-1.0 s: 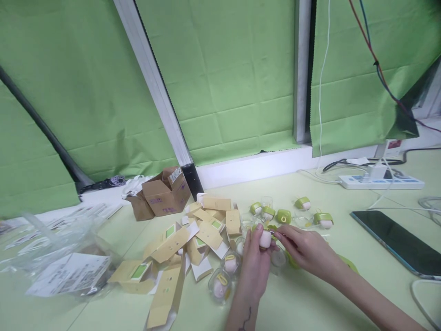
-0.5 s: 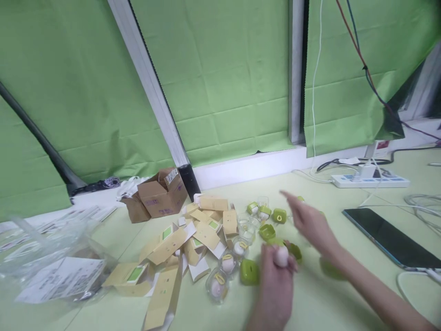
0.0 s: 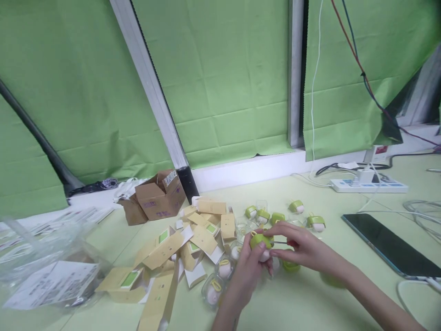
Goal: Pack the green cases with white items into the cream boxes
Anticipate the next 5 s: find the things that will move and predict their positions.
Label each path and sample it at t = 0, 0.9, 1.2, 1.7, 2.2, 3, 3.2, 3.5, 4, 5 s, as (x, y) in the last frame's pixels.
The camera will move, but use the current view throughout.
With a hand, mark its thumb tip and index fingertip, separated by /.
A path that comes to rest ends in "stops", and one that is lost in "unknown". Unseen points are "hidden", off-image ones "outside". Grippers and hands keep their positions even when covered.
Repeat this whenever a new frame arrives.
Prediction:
small red-handled screwdriver: hidden (282, 273) (279, 253) (276, 225) (275, 233) (274, 248) (282, 233) hidden hidden hidden
green case: (260, 242) (261, 256) (258, 240) (255, 215) (253, 240) (257, 245) (270, 223) (278, 232) (284, 241) (284, 241)
green case: (278, 219) (278, 219) (278, 219) (278, 219) (278, 219) (278, 219) (277, 217) (277, 214) (277, 210) (248, 239)
white rounded item: (264, 254) (261, 267) (257, 252) hidden hidden hidden hidden (244, 237) stops
left hand: (264, 242)/(264, 233) (275, 274)/(260, 231) (265, 259)/(251, 224) (256, 228)/(255, 227) (258, 237)/(262, 239) (257, 240)/(267, 246) (248, 232)/(252, 236) (239, 237)/(238, 235) (260, 233)/(252, 221) (254, 237)/(256, 238)
right hand: (274, 252)/(261, 237) (280, 270)/(259, 250) (262, 248)/(257, 237) (260, 223)/(261, 218) (263, 233)/(263, 240) (259, 262)/(252, 237) (263, 236)/(262, 217) (274, 232)/(274, 220) (273, 214)/(273, 209) (280, 245)/(259, 238)

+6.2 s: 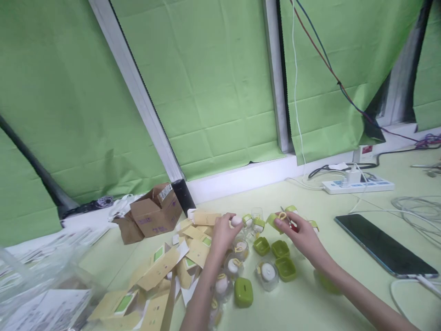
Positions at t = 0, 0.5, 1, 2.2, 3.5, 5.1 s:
small red-handled screwdriver: (289, 222) (286, 231) (282, 242) (274, 222) hidden hidden
green case: (276, 222) (263, 237) (261, 249) (261, 224) (276, 236) (276, 236)
green case: (258, 222) (258, 222) (258, 222) hidden (254, 231) (247, 249)
white rounded item: (236, 221) (236, 227) (237, 233) stops
white rounded item: (258, 228) (258, 228) (258, 228) hidden hidden (253, 260)
left hand: (242, 226)/(239, 219) (250, 235)/(255, 230) (258, 254)/(262, 244) (251, 226)/(252, 227) (260, 234)/(250, 218) (250, 250)/(250, 255)
right hand: (275, 218)/(275, 219) (267, 234)/(259, 228) (266, 240)/(273, 249) (262, 231)/(262, 219) (258, 217)/(262, 224) (279, 259)/(254, 245)

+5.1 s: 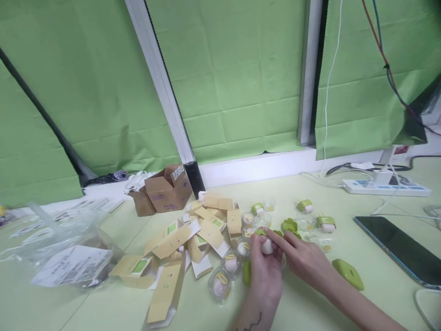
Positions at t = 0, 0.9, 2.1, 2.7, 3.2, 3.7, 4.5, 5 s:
small red-handled screwdriver: hidden hidden (300, 231) (295, 239) hidden hidden (273, 244) hidden
green case: (261, 234) (255, 230) (276, 232) (275, 242) (299, 211) (354, 248) (352, 252) (352, 252)
green case: (257, 209) (257, 209) (257, 209) (257, 209) (257, 209) (257, 217) (258, 237) (254, 240)
white rounded item: (267, 246) (257, 239) (265, 218) stops
white rounded item: (260, 211) (260, 211) (260, 211) (260, 211) hidden hidden (261, 247) (261, 252)
left hand: (264, 236)/(263, 240) (270, 241)/(250, 215) (277, 229)/(280, 232) (281, 239)/(282, 243) (271, 221)/(270, 219) (261, 196)/(256, 193) (255, 232)/(262, 233) (261, 241)/(263, 245)
right hand: (293, 248)/(267, 231) (286, 242)/(267, 227) (283, 224)/(276, 220) (280, 235)/(285, 244) (298, 211)/(292, 203) (352, 247)/(352, 241) (273, 245)/(277, 255) (283, 254)/(261, 235)

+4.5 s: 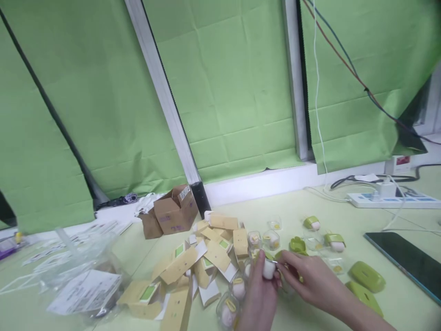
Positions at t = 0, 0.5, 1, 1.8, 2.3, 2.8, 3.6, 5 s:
small red-handled screwdriver: (280, 265) hidden hidden (339, 223) (392, 229) (398, 230) (377, 226) (315, 258)
green case: (265, 257) (262, 261) (267, 256) (325, 227) (376, 237) (381, 240) (365, 236) (289, 259)
white rounded item: (269, 268) (269, 273) (276, 271) (322, 223) (345, 246) hidden hidden hidden
left hand: (262, 251)/(269, 253) (268, 261)/(271, 265) (279, 259)/(273, 264) (347, 252)/(322, 221) (363, 264)/(352, 250) unknown
right hand: (280, 265)/(285, 276) (292, 276)/(268, 256) (299, 271)/(271, 249) (326, 227)/(341, 239) (372, 231)/(375, 240) (381, 232)/(375, 238) (366, 230)/(362, 238) (297, 252)/(296, 257)

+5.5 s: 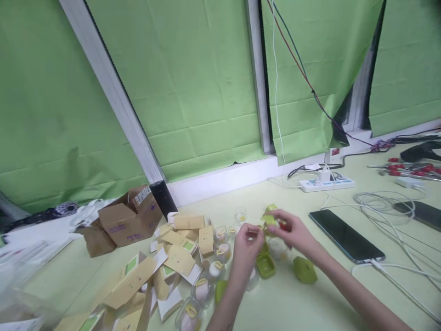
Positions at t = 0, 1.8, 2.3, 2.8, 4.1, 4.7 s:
small red-handled screwdriver: (281, 222) (236, 263) hidden hidden (249, 271) (258, 267)
green case: (270, 223) (284, 239) stops
green case: hidden (220, 257) (225, 256) (225, 258) (234, 266) (244, 265)
white rounded item: hidden (227, 269) (231, 265) (230, 265) (235, 275) (241, 273)
left hand: (264, 233)/(262, 236) (222, 255)/(225, 258) (223, 255)/(229, 259) (229, 257)/(228, 256) (239, 278)/(235, 254) (246, 280)/(230, 241)
right hand: (266, 226)/(263, 217) (237, 264)/(233, 263) (252, 260)/(231, 249) (254, 262)/(231, 250) (248, 279)/(232, 260) (252, 289)/(227, 259)

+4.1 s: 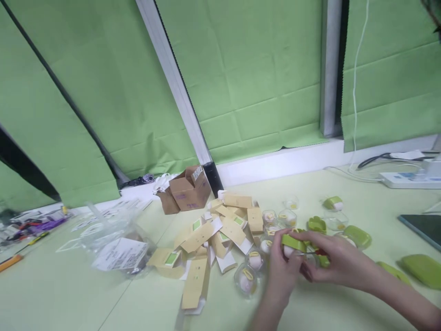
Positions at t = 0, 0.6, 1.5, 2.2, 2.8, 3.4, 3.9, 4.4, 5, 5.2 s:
small red-handled screwdriver: (311, 253) (330, 251) hidden (340, 199) (345, 214) (359, 205) (368, 199) (332, 185) (307, 325) outside
green case: (294, 243) (311, 245) (359, 189) (319, 206) (320, 212) (362, 184) (372, 204) (373, 224) stops
green case: (333, 202) (333, 202) (333, 202) (333, 202) (333, 202) (333, 202) (333, 202) (329, 190) (276, 292) (289, 314)
white rounded item: (291, 252) (302, 252) hidden hidden hidden hidden hidden (343, 217) stops
white rounded item: (338, 206) (338, 206) (338, 206) (338, 206) (338, 206) (338, 206) (338, 206) (320, 240) (286, 308) outside
left hand: (300, 256)/(294, 233) (311, 260)/(285, 220) (347, 199)/(337, 197) (324, 210)/(321, 206) (321, 212)/(317, 211) (362, 193)/(355, 191) (344, 212)/(335, 208) (314, 204)/(303, 202) (275, 293)/(279, 276) (302, 312)/(294, 297)
right hand: (310, 260)/(290, 237) (320, 270)/(290, 234) (351, 186)/(344, 183) (327, 204)/(320, 206) (322, 208)/(320, 212) (348, 192)/(344, 190) (362, 203)/(365, 200) (324, 190)/(324, 187) (322, 330)/outside outside

